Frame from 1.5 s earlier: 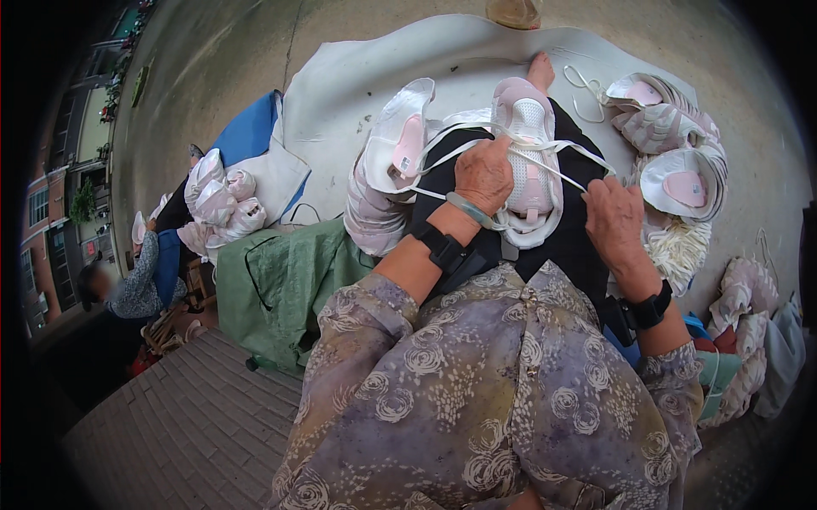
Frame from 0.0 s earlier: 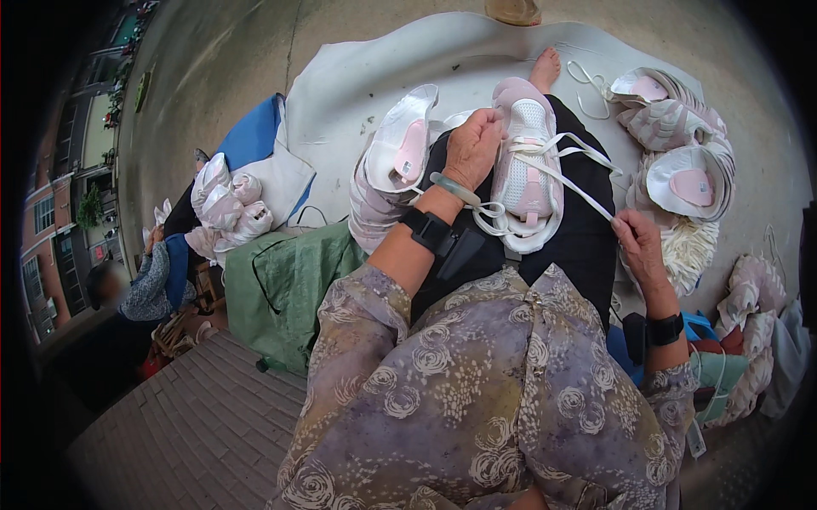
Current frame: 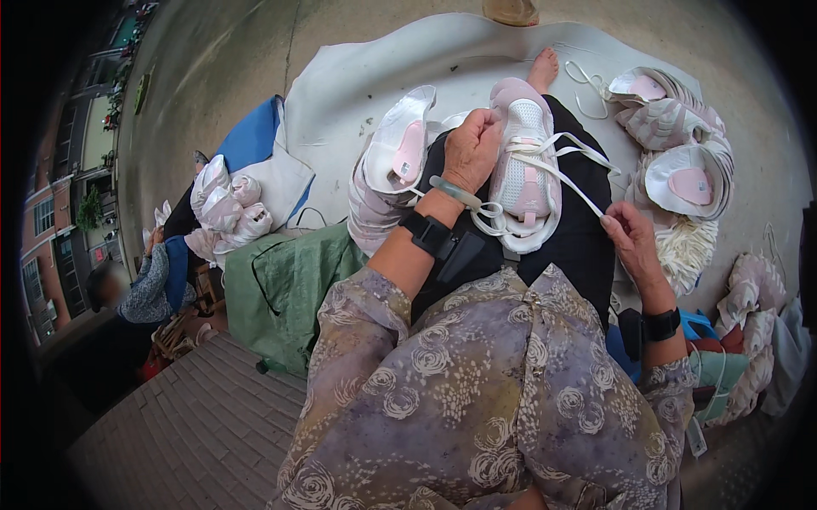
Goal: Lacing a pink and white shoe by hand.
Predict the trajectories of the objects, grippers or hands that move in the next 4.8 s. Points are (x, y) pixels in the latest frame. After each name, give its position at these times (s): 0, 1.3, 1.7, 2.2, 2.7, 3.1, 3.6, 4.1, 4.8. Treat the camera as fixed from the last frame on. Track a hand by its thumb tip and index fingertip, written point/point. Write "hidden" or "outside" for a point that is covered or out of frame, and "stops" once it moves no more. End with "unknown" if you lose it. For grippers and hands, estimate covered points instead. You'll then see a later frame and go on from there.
white shoelace: (532, 152) (547, 143) (525, 151) (529, 150) (542, 146) (534, 148) (540, 150) (530, 154) (528, 153)
left hand: (505, 128)/(504, 126) (538, 159)/(535, 152) (413, 176)/(410, 171) (408, 178)/(406, 165) (522, 172)/(529, 149) (516, 174)/(526, 149) (521, 169)/(532, 148) (514, 161)/(500, 152) (415, 216)/(407, 222)
right hand: (608, 220)/(616, 217) (552, 170)/(554, 152) (548, 177)/(568, 151) (560, 146)/(572, 127) (573, 131)/(575, 128) (542, 156)/(549, 165) (550, 140)/(559, 150) (545, 145)/(552, 156) (545, 142)/(550, 152)

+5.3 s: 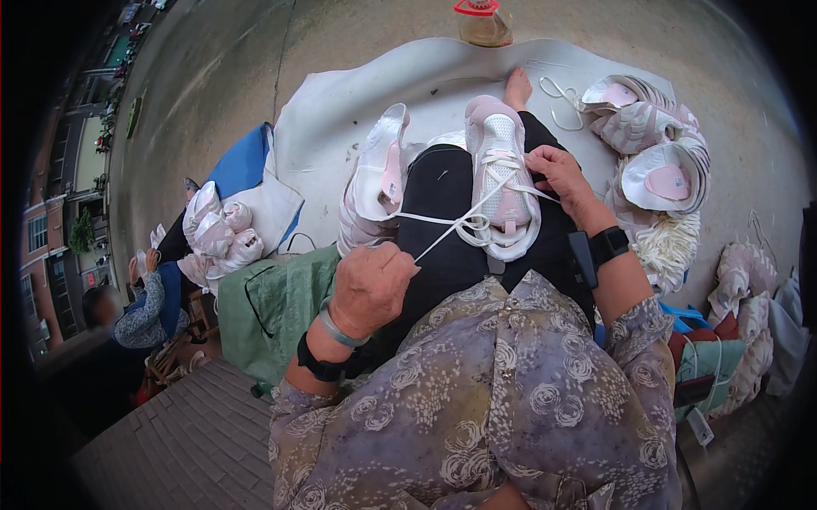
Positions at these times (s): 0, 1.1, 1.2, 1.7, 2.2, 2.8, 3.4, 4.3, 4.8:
left hand: (412, 266)/(402, 268) (490, 167)/(485, 162) (493, 166)/(490, 162) (487, 173)/(476, 163) (468, 187)/(463, 185) (410, 195)/(404, 198) (239, 224)/(237, 231) (468, 155)/(471, 162) (466, 172)/(465, 180)
right hand: (527, 156)/(527, 163) (510, 197)/(513, 169) (510, 200)/(513, 171) (518, 201)/(524, 172) (562, 186)/(567, 188) (575, 195)/(581, 197) (732, 215)/(733, 217) (535, 170)/(533, 169) (542, 170)/(541, 166)

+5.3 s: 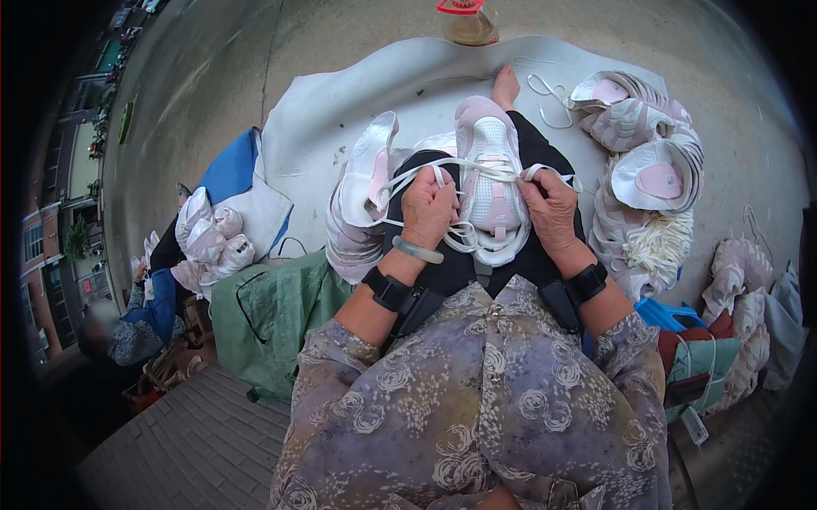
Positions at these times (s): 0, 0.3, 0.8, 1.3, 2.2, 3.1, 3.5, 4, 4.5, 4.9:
left hand: (454, 184)/(454, 185) (457, 175)/(453, 173) (469, 174)/(459, 168) (481, 206)/(467, 182) (491, 197)/(486, 183) (450, 154)/(460, 148) (537, 219)/(543, 211) (483, 209)/(482, 201) (473, 205)/(473, 197) (482, 200)/(484, 192)
right hand: (524, 180)/(528, 176) (520, 181)/(531, 179) (529, 188)/(538, 189) (500, 191)/(501, 182) (574, 208)/(580, 205) (565, 218)/(571, 214) (565, 222)/(569, 219) (511, 211)/(513, 195) (509, 210)/(504, 187) (508, 202)/(505, 184)

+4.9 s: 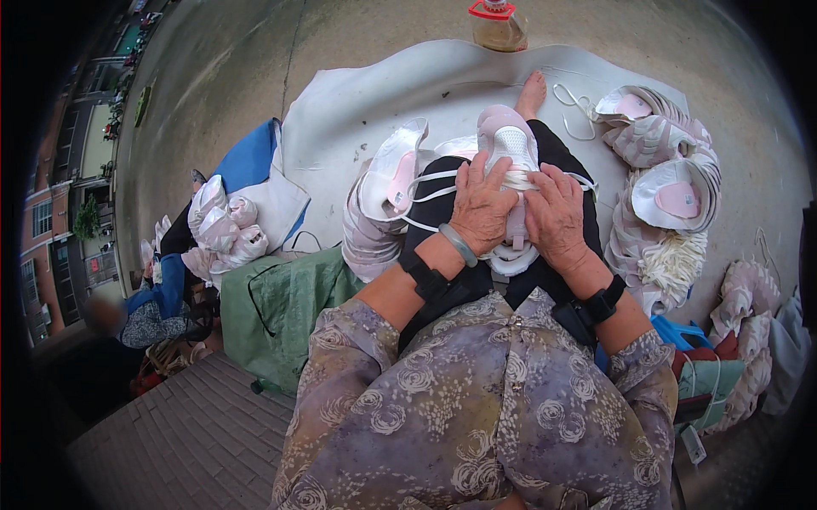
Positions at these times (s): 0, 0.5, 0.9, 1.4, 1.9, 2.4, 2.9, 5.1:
left hand: (505, 208)/(508, 201) (510, 203)/(508, 196) (499, 188)/(494, 173) (501, 180)/(501, 167) (492, 175)/(482, 169) (419, 136)/(427, 130) (376, 127)/(382, 123) (488, 169)/(491, 172)
right hand: (531, 212)/(530, 193) (526, 205)/(524, 192) (562, 205)/(566, 197) (527, 208)/(526, 192) (530, 206)/(529, 189) (576, 214)/(578, 201) (540, 202)/(543, 183) (717, 287)/(719, 285)

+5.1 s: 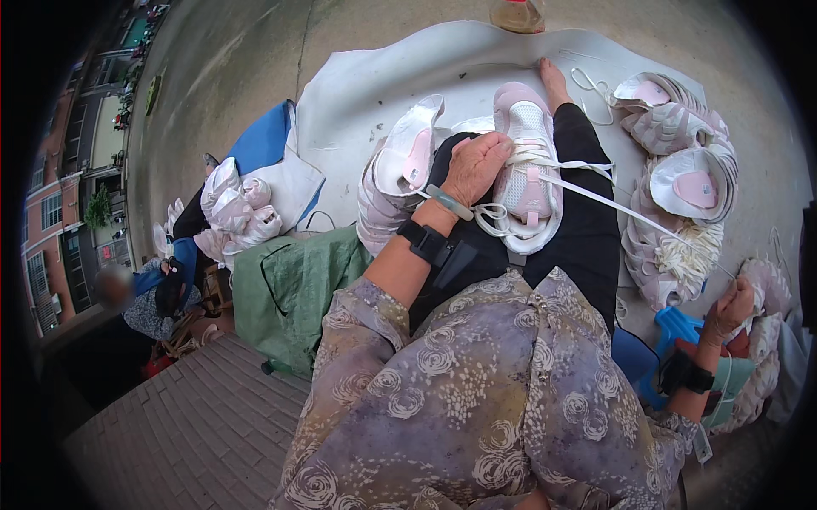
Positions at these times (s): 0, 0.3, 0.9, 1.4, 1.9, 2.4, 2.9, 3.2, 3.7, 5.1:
white shoelace: (535, 159) (539, 162) (530, 160) (534, 158) (547, 160) (552, 163) (538, 161) (519, 164) (532, 157) (538, 167)
left hand: (508, 146)/(511, 150) (506, 152)/(506, 153) (511, 182)/(494, 178) (503, 174)/(494, 175) (538, 196)/(539, 185) (547, 179)/(544, 164) (491, 196)/(487, 183) (334, 247)/(330, 242) (501, 183)/(494, 171) (524, 303)/(515, 293)
right hand: (733, 281)/(736, 279) (711, 282)/(711, 286) (575, 206)/(573, 185) (579, 201)/(577, 195) (548, 202)/(562, 164) (559, 198)/(562, 165) (557, 199)/(575, 162) (552, 199)/(577, 161) (562, 154)/(557, 157) (538, 205)/(533, 191)

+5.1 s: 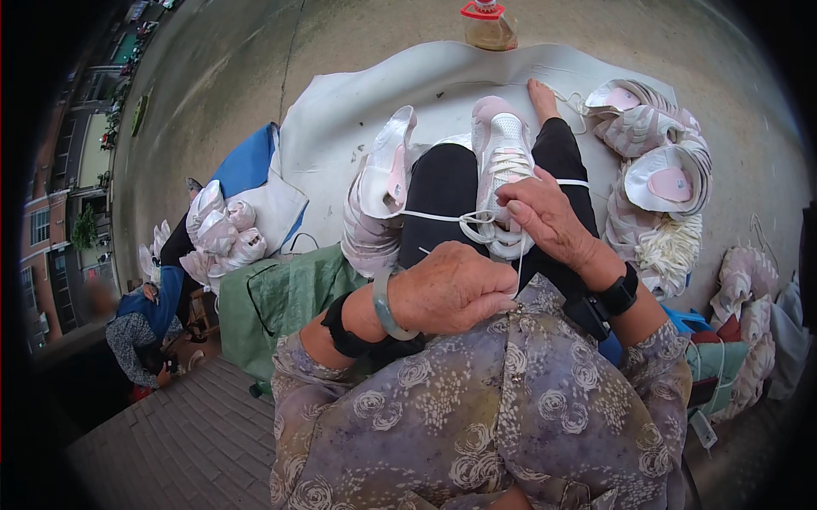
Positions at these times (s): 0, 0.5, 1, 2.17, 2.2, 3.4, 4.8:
white shoelace: (512, 171) (530, 173) (586, 191) (519, 178) (519, 177) (515, 167) (514, 161)
left hand: (507, 298)/(498, 290) (508, 187)/(508, 191) (544, 181)/(551, 172) (620, 302)/(636, 297) (621, 307)/(636, 303) (497, 200)/(506, 185) (508, 185)/(503, 178)
right hand: (514, 207)/(509, 196) (785, 241)/(781, 200) (797, 219)/(794, 199) (670, 157)/(672, 159) (674, 149)/(676, 151) (537, 197)/(537, 189) (530, 189)/(529, 181)

